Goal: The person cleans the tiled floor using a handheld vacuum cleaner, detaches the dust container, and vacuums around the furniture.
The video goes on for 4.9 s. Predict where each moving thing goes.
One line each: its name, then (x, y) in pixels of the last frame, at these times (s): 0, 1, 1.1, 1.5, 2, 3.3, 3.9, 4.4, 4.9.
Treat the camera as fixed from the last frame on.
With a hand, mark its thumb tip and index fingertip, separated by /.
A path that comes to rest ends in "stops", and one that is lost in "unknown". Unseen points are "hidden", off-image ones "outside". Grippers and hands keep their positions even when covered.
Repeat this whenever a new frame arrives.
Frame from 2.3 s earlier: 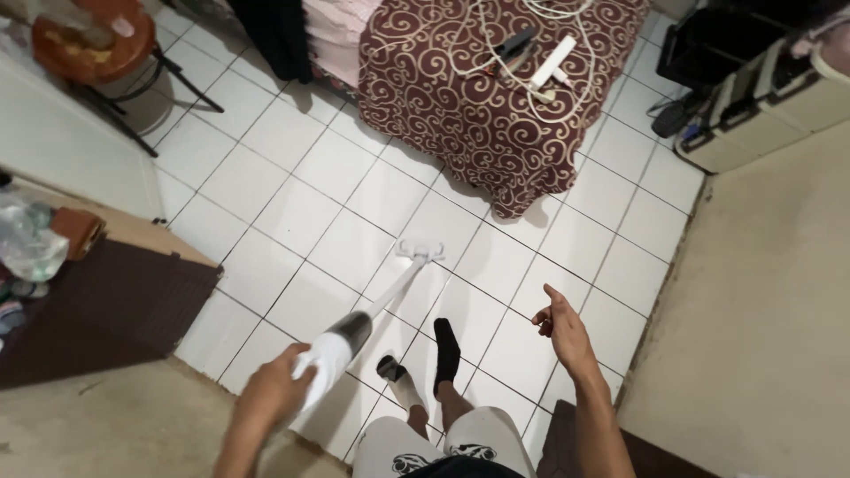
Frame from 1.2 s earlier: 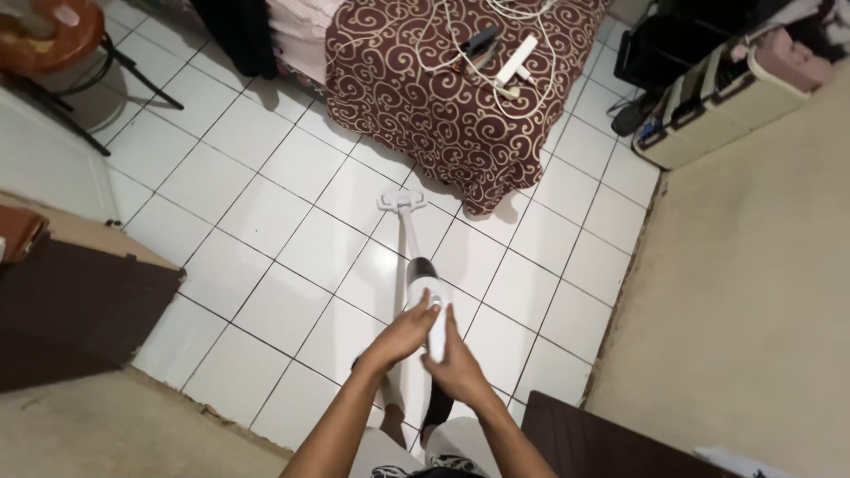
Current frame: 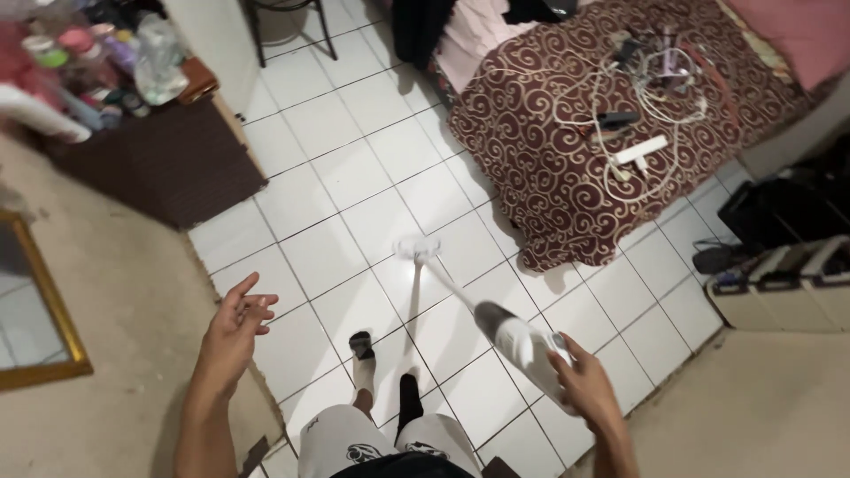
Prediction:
white stick vacuum cleaner: (495, 321) (453, 362) (438, 362) (329, 304) (314, 327) (328, 332) (296, 348) (268, 389) (305, 469)
left hand: (262, 300)/(256, 276) outside/(214, 452) outside/(211, 451) outside outside outside outside outside outside
right hand: (550, 354)/(561, 335) (516, 358)/(518, 328) (503, 363)/(504, 332) (369, 317)/(373, 291) (361, 339)/(366, 312) (369, 344)/(376, 317) (325, 378)/(330, 345) (306, 403)/(314, 367) (355, 473)/(368, 430)

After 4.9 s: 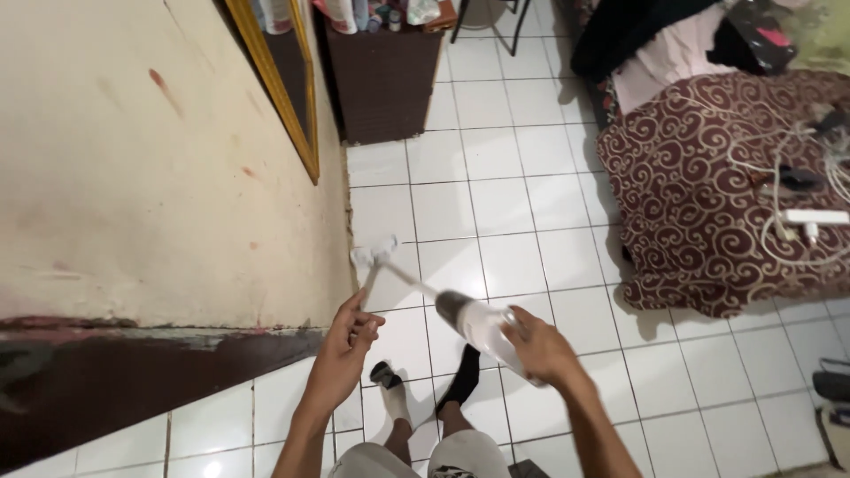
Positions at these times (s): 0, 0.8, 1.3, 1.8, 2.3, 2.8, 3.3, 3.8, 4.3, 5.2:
white stick vacuum cleaner: (454, 308) (456, 385) (438, 378) (401, 326) (404, 282) (427, 245) (430, 260) (481, 235) (455, 307) (457, 363)
left hand: (373, 321)/(365, 290) (373, 350)/(378, 313) (392, 363)/(408, 349) (395, 363)/(389, 361) (392, 293)/(382, 284) (413, 256)/(400, 256) (406, 266)/(393, 276) (462, 250)/(452, 232) (417, 315)/(410, 292) (416, 369)/(419, 342)
right hand: (503, 322)/(511, 304) (497, 420)/(510, 400) (453, 430)/(477, 420) (389, 407)/(405, 385) outside outside (561, 455)/(566, 444) (578, 474)/(582, 466) outside outside

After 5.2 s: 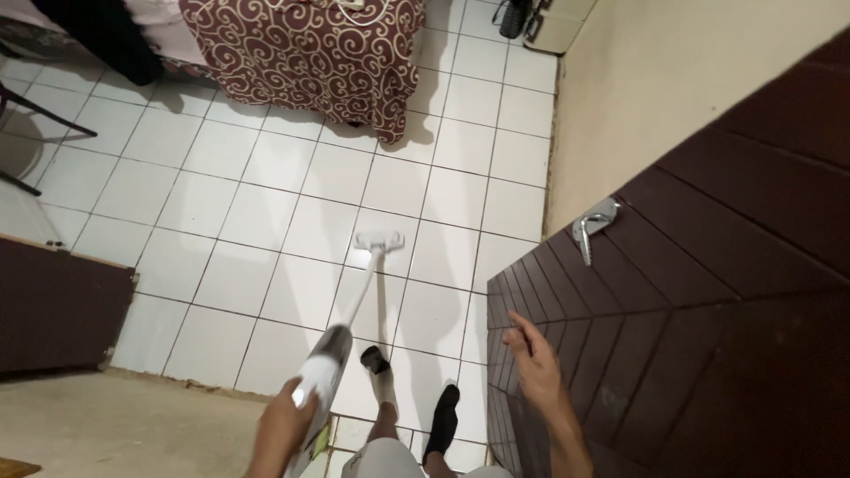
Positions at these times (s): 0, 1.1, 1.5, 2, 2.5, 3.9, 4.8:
white stick vacuum cleaner: (333, 347) (420, 329) (385, 437) (383, 454) outside (378, 439) outside
left hand: (314, 395)/(297, 379) (417, 370)/(404, 349) outside/(357, 465) outside/(358, 475) outside outside outside
right hand: (512, 332)/(513, 315) (576, 386)/(563, 361) (555, 454)/(541, 421) outside outside outside/(420, 439) outside

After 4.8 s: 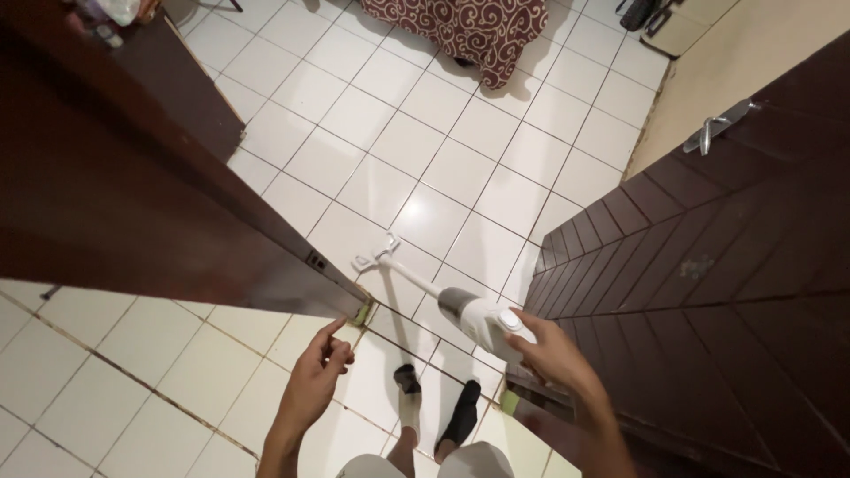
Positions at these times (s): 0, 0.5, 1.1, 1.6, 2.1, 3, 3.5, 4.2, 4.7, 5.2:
white stick vacuum cleaner: (458, 304) (396, 265) (416, 291) (534, 396) (480, 342) (474, 461) outside (535, 463) (524, 390) outside
left hand: (345, 344)/(344, 318) (346, 350)/(343, 322) (359, 347)/(358, 320) (383, 343)/(383, 315) (366, 396)/(365, 360) outside/(365, 450) outside/(314, 447) outside/(309, 442) outside/(317, 455) outside/(393, 455)
right hand: (505, 337)/(507, 309) (420, 298)/(428, 275) (454, 323)/(462, 297) (606, 436)/(615, 409) (518, 382)/(525, 365) outside outside outside (530, 435)/(537, 418) outside

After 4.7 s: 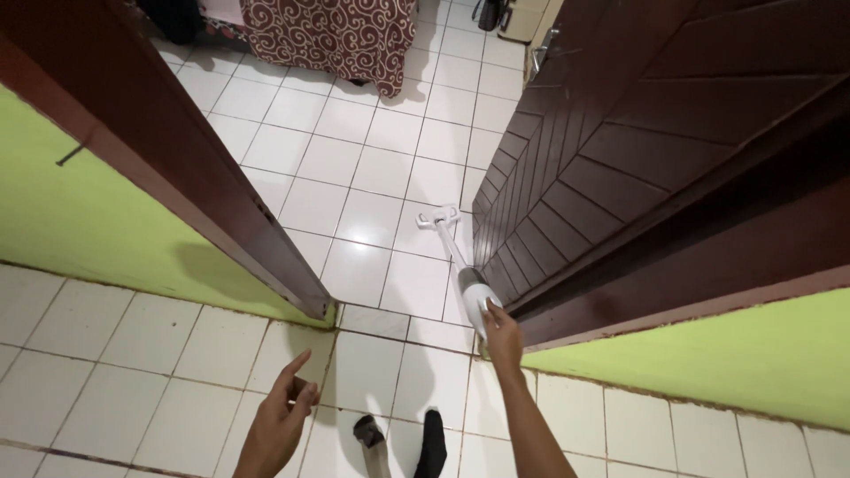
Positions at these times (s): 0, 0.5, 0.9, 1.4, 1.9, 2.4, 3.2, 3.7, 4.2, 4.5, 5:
white stick vacuum cleaner: (471, 281) (508, 341) (540, 399) (623, 459) outside outside outside outside outside outside outside
left hand: (311, 385)/(307, 353) (364, 355)/(369, 326) (505, 409)/(507, 365) outside/(603, 412) outside/(584, 455) outside outside outside outside outside outside
right hand: (486, 313)/(488, 301) (565, 358)/(591, 321) (596, 368)/(593, 352) (633, 449)/(625, 436) outside/(622, 475) outside outside outside outside outside outside

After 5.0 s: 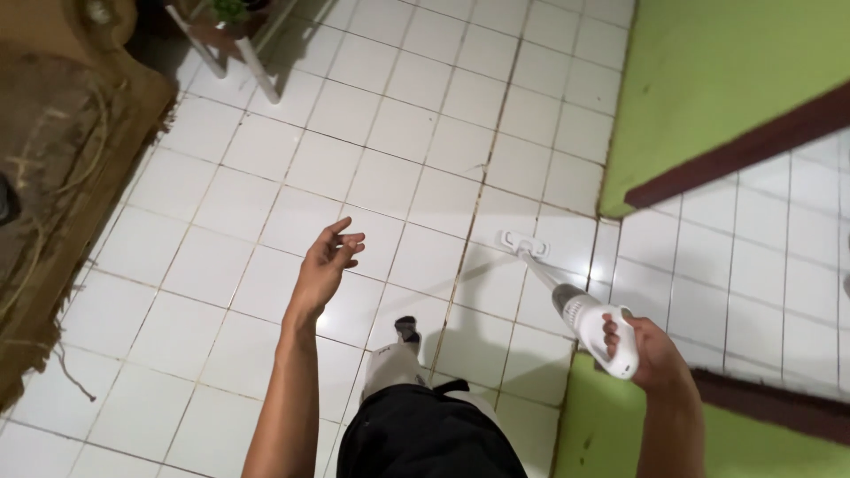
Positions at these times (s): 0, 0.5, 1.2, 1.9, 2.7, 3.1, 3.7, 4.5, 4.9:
white stick vacuum cleaner: (568, 301) (599, 241) (665, 68) outside outside outside outside outside outside
left hand: (353, 238)/(350, 219) (357, 206)/(354, 195) (504, 38)/(494, 32) outside outside outside outside outside outside
right hand: (624, 317)/(607, 322) (682, 251)/(653, 262) (724, 82)/(704, 96) outside outside outside outside outside outside

